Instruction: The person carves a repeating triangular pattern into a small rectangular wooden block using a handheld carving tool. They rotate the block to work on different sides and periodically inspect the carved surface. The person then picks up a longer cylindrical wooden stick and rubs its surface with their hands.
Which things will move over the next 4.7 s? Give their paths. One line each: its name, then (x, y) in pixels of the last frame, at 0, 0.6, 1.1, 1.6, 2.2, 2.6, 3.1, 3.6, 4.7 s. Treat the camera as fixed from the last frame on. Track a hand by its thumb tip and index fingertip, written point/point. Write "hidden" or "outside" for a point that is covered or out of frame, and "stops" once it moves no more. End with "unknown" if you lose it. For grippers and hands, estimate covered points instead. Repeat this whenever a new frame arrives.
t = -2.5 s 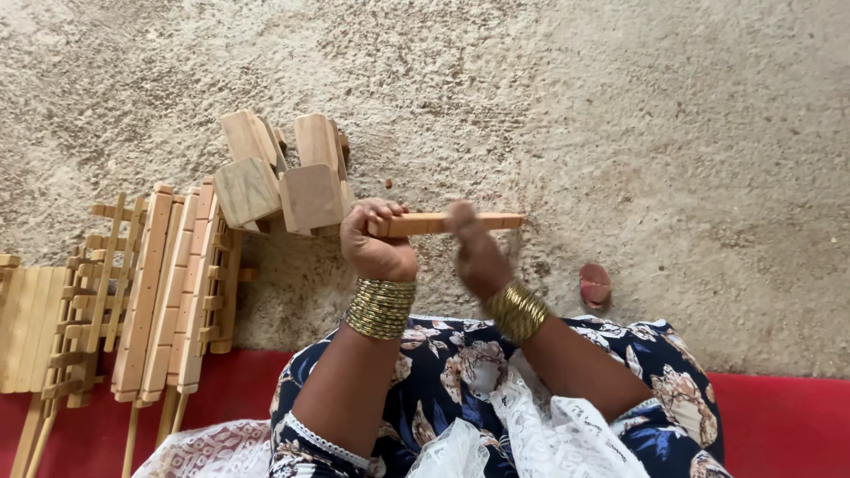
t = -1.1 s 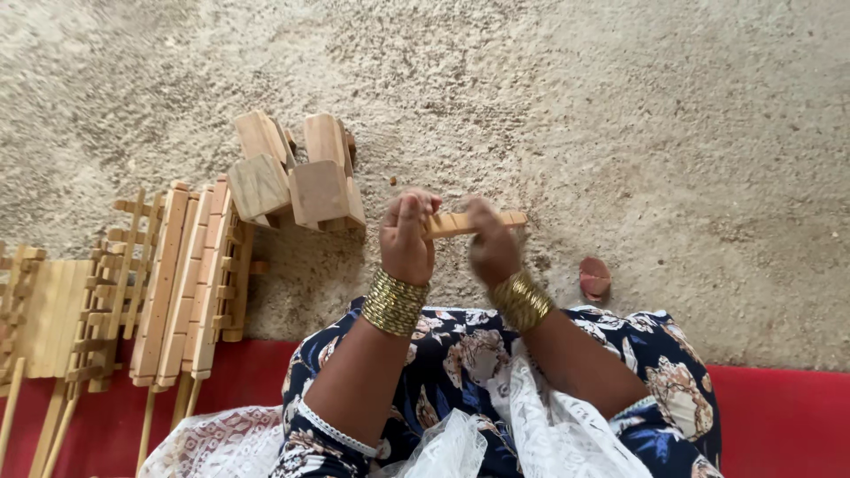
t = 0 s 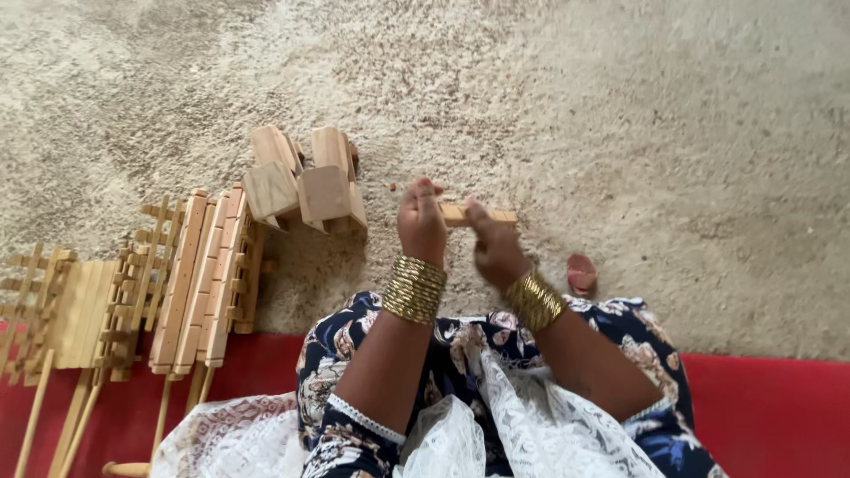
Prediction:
long grooved wooden stick: (461, 215) (454, 204) (446, 206) (437, 208) (440, 216) (461, 215) (449, 215) (434, 209) (450, 201)
left hand: (421, 180)/(438, 191) (389, 189)/(395, 192) (383, 190)/(390, 196) (376, 194)/(374, 200) (375, 201)/(381, 213) (401, 199)/(405, 221) (388, 186)/(394, 209) (360, 185)/(372, 195) (402, 191)/(416, 183)
right hand: (486, 238)/(473, 213) (455, 223)/(436, 199) (483, 223)/(474, 204) (499, 221)/(490, 205) (486, 217)/(476, 205) (449, 228)/(437, 203) (495, 217)/(494, 207) (485, 230)/(474, 206) (455, 211)/(443, 189)

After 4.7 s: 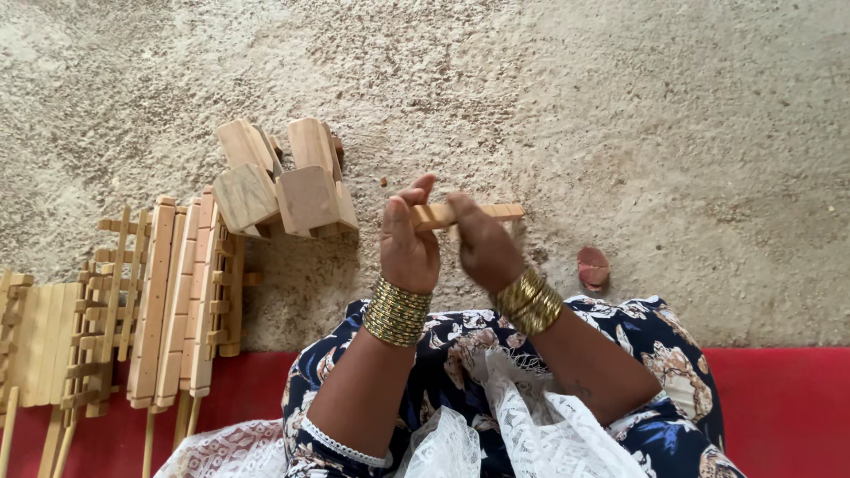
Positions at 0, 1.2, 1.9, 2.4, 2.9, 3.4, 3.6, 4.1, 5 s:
long grooved wooden stick: (458, 214) (447, 212) (439, 213) (454, 207) (455, 208) (442, 210) stops
left hand: (401, 205)/(416, 193) (371, 193)/(393, 200) (352, 202)/(374, 207) (388, 194)/(408, 200) (386, 192)/(408, 196) (367, 196)/(387, 195) (374, 190)/(394, 190) (378, 193)/(396, 179) (367, 188)/(386, 193)
right hand: (462, 220)/(446, 194) (472, 221)/(453, 196) (454, 227)/(436, 206) (446, 235)/(424, 206) (496, 210)/(482, 201) (478, 222)/(461, 200) (488, 221)/(475, 199) (475, 218)/(461, 197) (481, 222)/(468, 199)

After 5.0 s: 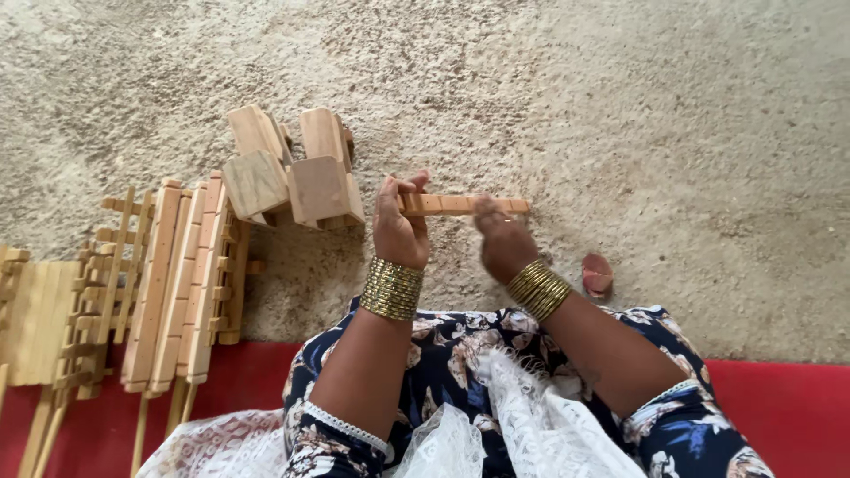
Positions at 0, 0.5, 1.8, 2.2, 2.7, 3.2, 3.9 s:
long grooved wooden stick: (460, 206) (464, 203) (462, 191) (451, 196) (437, 202) (452, 209) (438, 205)
left hand: (385, 180)/(405, 187) (406, 180)/(420, 193) (408, 179)/(416, 165) (406, 180)/(409, 166) (398, 183)/(393, 177) (437, 206)/(436, 198) (370, 187)/(380, 185)
right hand: (494, 222)/(482, 199) (491, 216)/(478, 199) (516, 182)/(520, 183) (515, 184)/(519, 175) (484, 201)/(476, 194) (463, 212)/(456, 188) (499, 218)/(491, 202)

